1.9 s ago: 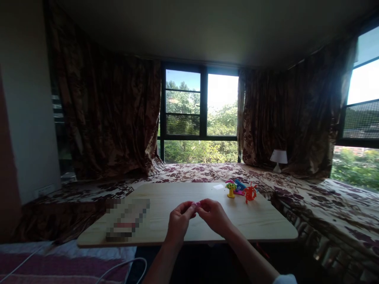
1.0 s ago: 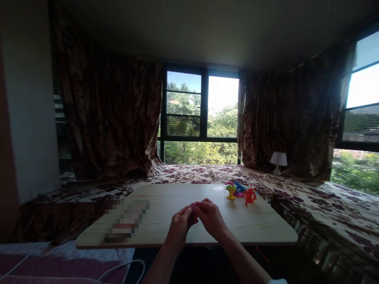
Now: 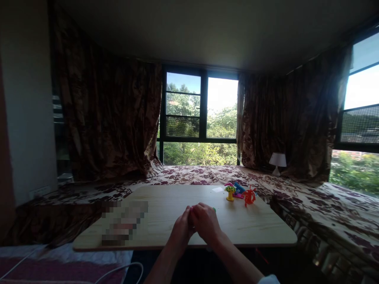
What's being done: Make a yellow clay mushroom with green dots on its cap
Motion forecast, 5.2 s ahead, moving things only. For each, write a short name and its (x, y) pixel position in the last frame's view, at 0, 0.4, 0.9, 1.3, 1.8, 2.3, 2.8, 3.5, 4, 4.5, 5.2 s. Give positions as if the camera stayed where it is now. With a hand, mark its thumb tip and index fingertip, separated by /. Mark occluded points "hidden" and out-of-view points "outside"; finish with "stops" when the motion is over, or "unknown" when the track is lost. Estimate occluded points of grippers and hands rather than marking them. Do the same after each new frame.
pink clay lump: (191, 210) (192, 211) (194, 213) (194, 212) (194, 212) (196, 213) (194, 213) (192, 211) (192, 209) (194, 211) (197, 215)
left hand: (193, 208)/(197, 211) (195, 211)/(199, 216) (196, 211)/(200, 219) (196, 212)/(199, 214) (194, 211)/(194, 219) (199, 212)/(202, 215) (196, 214)/(200, 217) (195, 209)/(198, 211) (193, 209)/(196, 209) (195, 211)/(198, 214) (126, 220)/(134, 207)
right hand: (195, 210)/(194, 216) (196, 217)/(193, 217) (197, 214)/(194, 214) (198, 215)/(197, 218) (195, 217)/(193, 219) (199, 214)/(198, 214) (199, 219)/(196, 218) (197, 212)/(196, 214) (197, 213)/(194, 213) (197, 216)/(196, 215) (200, 215)/(198, 214)

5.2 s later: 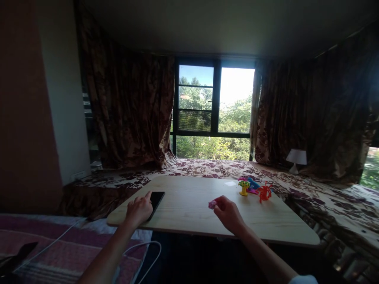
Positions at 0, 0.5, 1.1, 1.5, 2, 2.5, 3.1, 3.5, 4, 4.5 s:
left hand: (148, 203)/(154, 192) (210, 205)/(213, 212) (207, 204)/(210, 210) (208, 202)/(212, 207) (208, 205)/(209, 211) (210, 202)/(212, 202) (212, 206)/(217, 214) (212, 203)/(215, 205) (212, 202)/(215, 202) (217, 204)/(219, 200)
right hand: (216, 205)/(214, 204) (214, 209)/(211, 208) (211, 205)/(208, 206) (213, 208)/(211, 208) (211, 213)/(208, 209) (213, 204)/(211, 205) (216, 213)/(213, 208) (212, 203)/(212, 204) (215, 200)/(212, 200) (216, 199)/(215, 201)

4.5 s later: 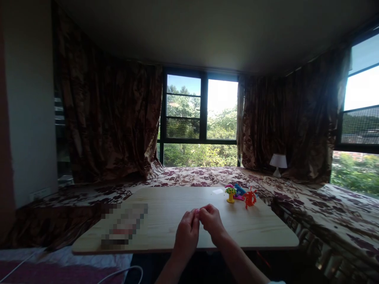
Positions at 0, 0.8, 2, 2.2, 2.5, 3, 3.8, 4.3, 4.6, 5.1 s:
left hand: (201, 216)/(203, 211) (199, 212)/(201, 217) (197, 213)/(200, 214) (195, 210)/(199, 215) (194, 210)/(199, 216) (199, 213)/(202, 215) (202, 217)/(204, 206) (200, 213)/(206, 214) (200, 210)/(203, 207) (196, 209)/(199, 209)

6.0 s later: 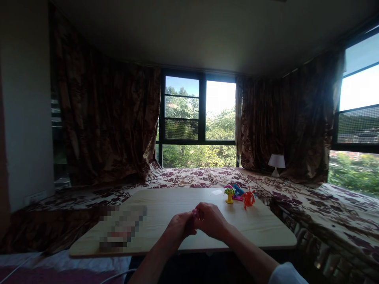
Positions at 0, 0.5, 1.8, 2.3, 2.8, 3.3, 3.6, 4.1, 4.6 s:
left hand: (195, 212)/(198, 218) (193, 212)/(197, 217) (195, 211)/(201, 216) (192, 210)/(196, 220) (197, 213)/(199, 212) (194, 209)/(197, 210) (192, 212)/(192, 214) (196, 212)/(197, 218) (194, 212)/(198, 217)

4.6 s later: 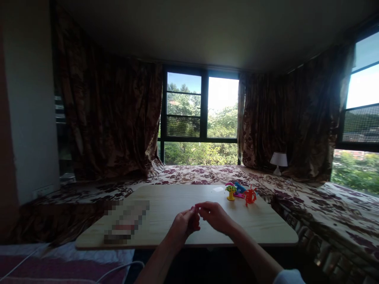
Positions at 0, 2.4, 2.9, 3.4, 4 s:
pink clay lump: (195, 209) hidden hidden hidden (191, 228)

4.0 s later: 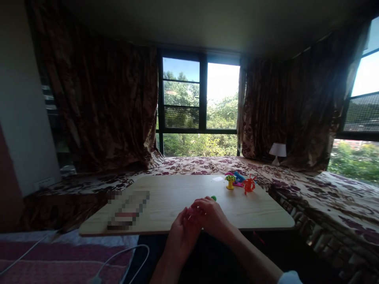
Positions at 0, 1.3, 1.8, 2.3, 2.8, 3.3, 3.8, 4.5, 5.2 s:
pink clay lump: (191, 214) (196, 209) (196, 207) (195, 205) (193, 205) (193, 206) (191, 205) (195, 202) (197, 203)
right hand: (193, 210)/(190, 211) (201, 205)/(197, 207) (199, 207)/(196, 207) (196, 208)/(197, 206) (196, 208)/(196, 206) (196, 208)/(193, 209) (194, 203)/(191, 208) (196, 203)/(192, 207) (198, 209)/(195, 204)

